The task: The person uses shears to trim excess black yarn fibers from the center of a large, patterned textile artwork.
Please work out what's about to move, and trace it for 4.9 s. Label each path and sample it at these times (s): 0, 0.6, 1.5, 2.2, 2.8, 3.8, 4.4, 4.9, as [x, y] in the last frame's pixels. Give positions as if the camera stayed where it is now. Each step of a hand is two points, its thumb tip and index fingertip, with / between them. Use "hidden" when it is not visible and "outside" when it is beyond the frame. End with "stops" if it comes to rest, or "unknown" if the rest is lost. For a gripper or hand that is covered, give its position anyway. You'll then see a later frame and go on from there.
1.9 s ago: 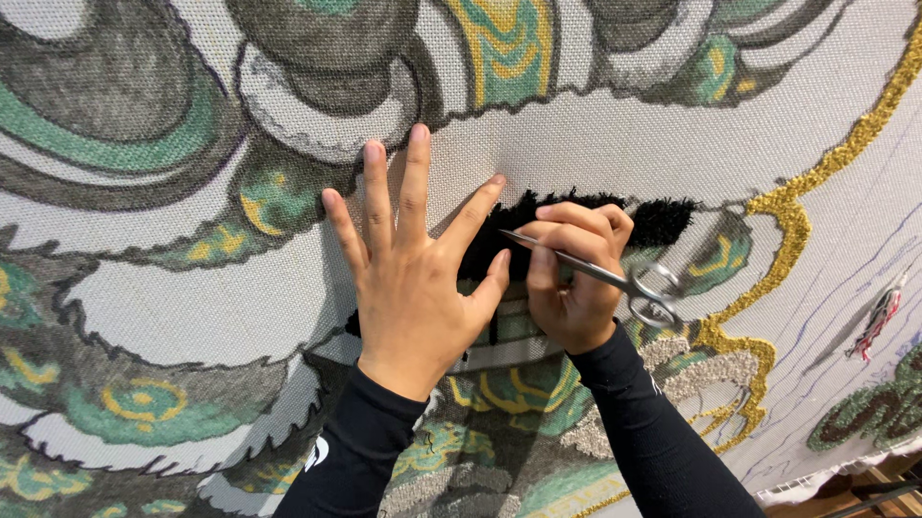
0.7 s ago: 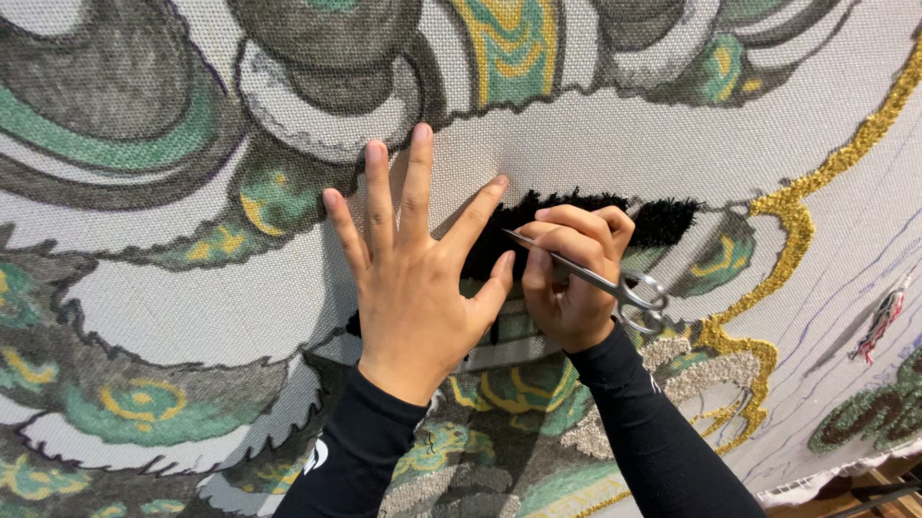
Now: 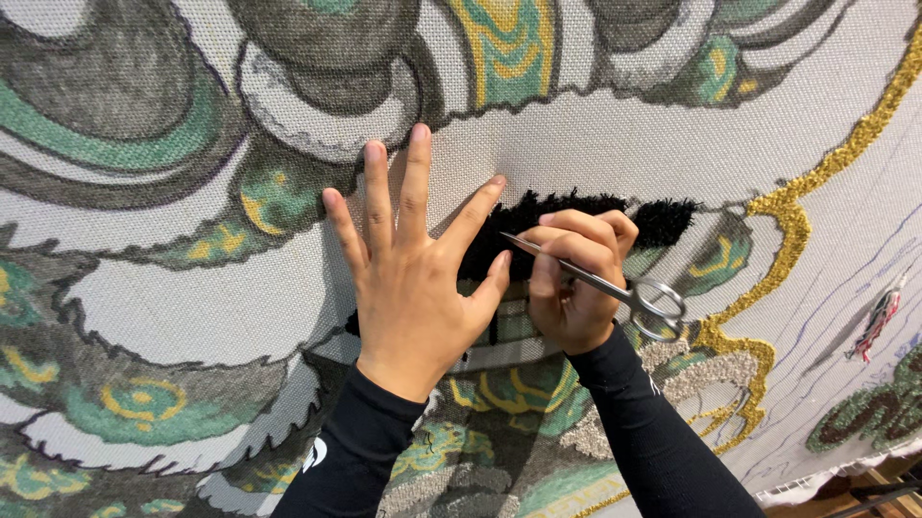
small silver scissors: [592, 278] [576, 270] [572, 273] [578, 271] [584, 272] [590, 282] [566, 268] [583, 278]
right hand: [548, 244]/[550, 245] [528, 238]/[527, 237] [525, 242]/[524, 239] [529, 239]/[531, 237] [536, 243]/[538, 240] [547, 246]/[547, 246] [516, 241]/[517, 236] [535, 247]/[536, 243]

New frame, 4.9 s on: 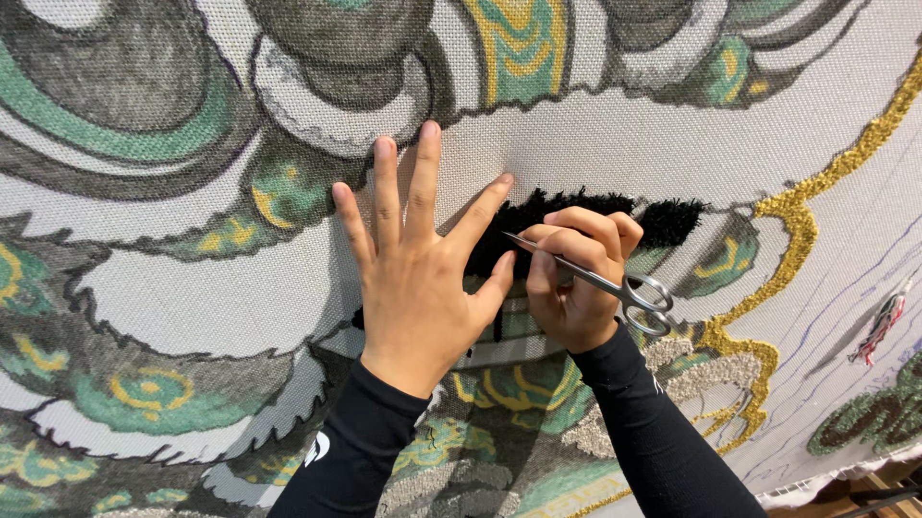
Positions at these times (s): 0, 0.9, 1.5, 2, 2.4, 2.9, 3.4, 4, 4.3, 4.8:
small silver scissors: [591, 276] [573, 268] [589, 273] [592, 276] [573, 270] [577, 276] [578, 281] [570, 268] [590, 279] [583, 286]
right hand: [544, 245]/[545, 240] [524, 238]/[525, 237] [538, 243]/[538, 238] [546, 240]/[541, 239] [525, 243]/[527, 241] [533, 248]/[533, 244] [534, 244]/[531, 247] [525, 240]/[528, 235] [544, 242]/[545, 243] [539, 252]/[539, 249]

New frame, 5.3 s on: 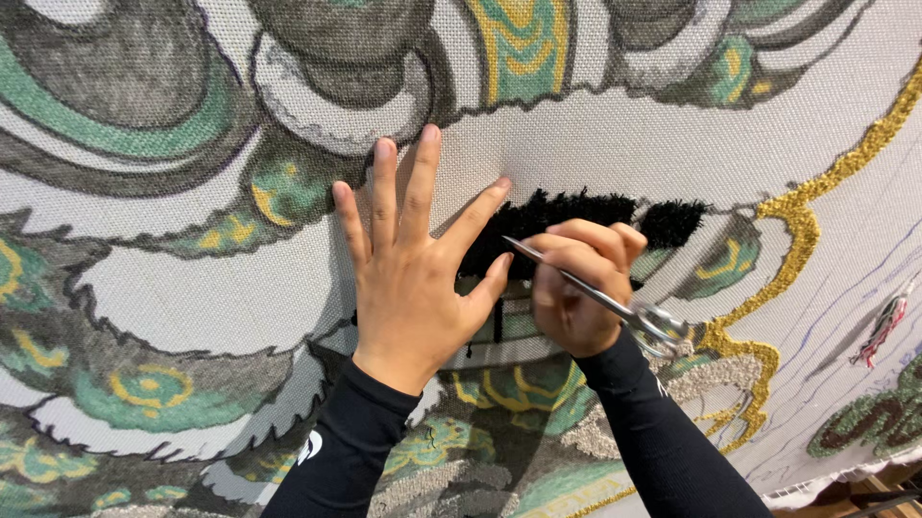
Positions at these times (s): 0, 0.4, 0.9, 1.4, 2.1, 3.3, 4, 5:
small silver scissors: [595, 294] [609, 293] [589, 281] [600, 282] [607, 283] [585, 272] [600, 276] [601, 280]
left hand: [508, 258]/[506, 186] [496, 232]/[504, 190] [498, 252]/[517, 199] [512, 252]/[516, 198] stops
right hand: [550, 248]/[538, 249] [562, 260]/[570, 257] [542, 245]/[543, 242] [553, 249]/[561, 248] [558, 251]/[566, 248] [537, 243]/[540, 239] [548, 247]/[552, 246] [550, 250]/[556, 248]

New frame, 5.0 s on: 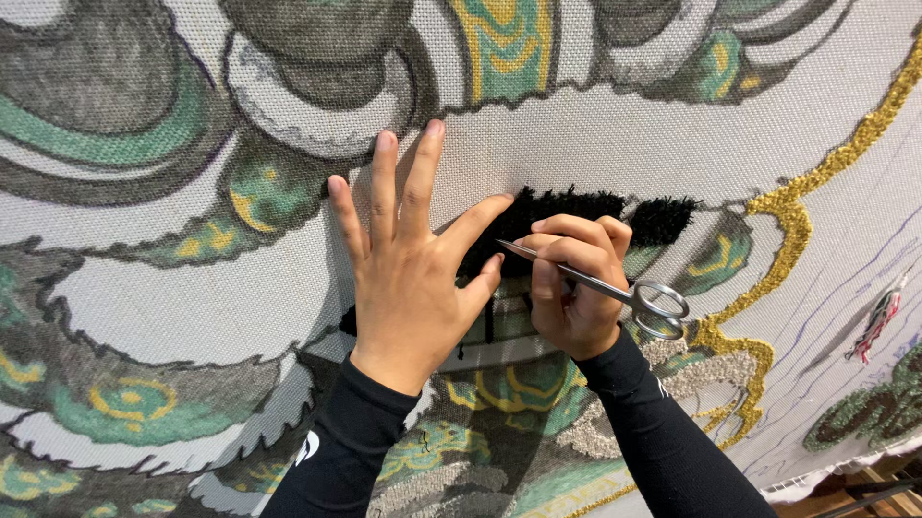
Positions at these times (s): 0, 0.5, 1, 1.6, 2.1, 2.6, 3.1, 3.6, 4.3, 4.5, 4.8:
small silver scissors: [592, 282] [591, 284] [578, 280] [585, 280] [577, 272] [585, 275] [592, 282] [580, 279] [573, 281] [563, 278] [606, 281]
right hand: [540, 252]/[546, 250] [539, 249]/[537, 245] [530, 247]/[529, 246] [535, 247]/[539, 245] [528, 241]/[528, 236] [531, 246]/[535, 244] [541, 247]/[541, 245] [528, 245]/[533, 242] [524, 248]/[528, 244] [514, 246]/[515, 241] [553, 257]/[553, 254]

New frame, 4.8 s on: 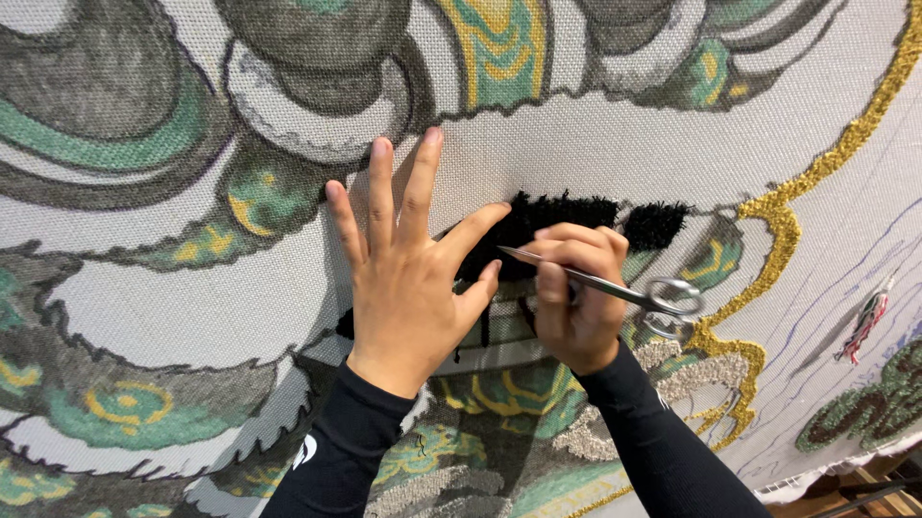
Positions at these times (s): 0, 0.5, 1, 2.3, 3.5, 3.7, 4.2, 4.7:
small silver scissors: [599, 283] [648, 273] [670, 281] [603, 251] [615, 248] [598, 246] stops
left hand: [497, 267]/[501, 214] [509, 279]/[503, 213] [552, 325]/[519, 246] [553, 309]/[526, 236] stops
right hand: [548, 261]/[548, 257] [618, 271]/[608, 251] [627, 280]/[635, 257] [550, 236]/[546, 222] [560, 229]/[560, 222] [548, 232]/[539, 219] stops

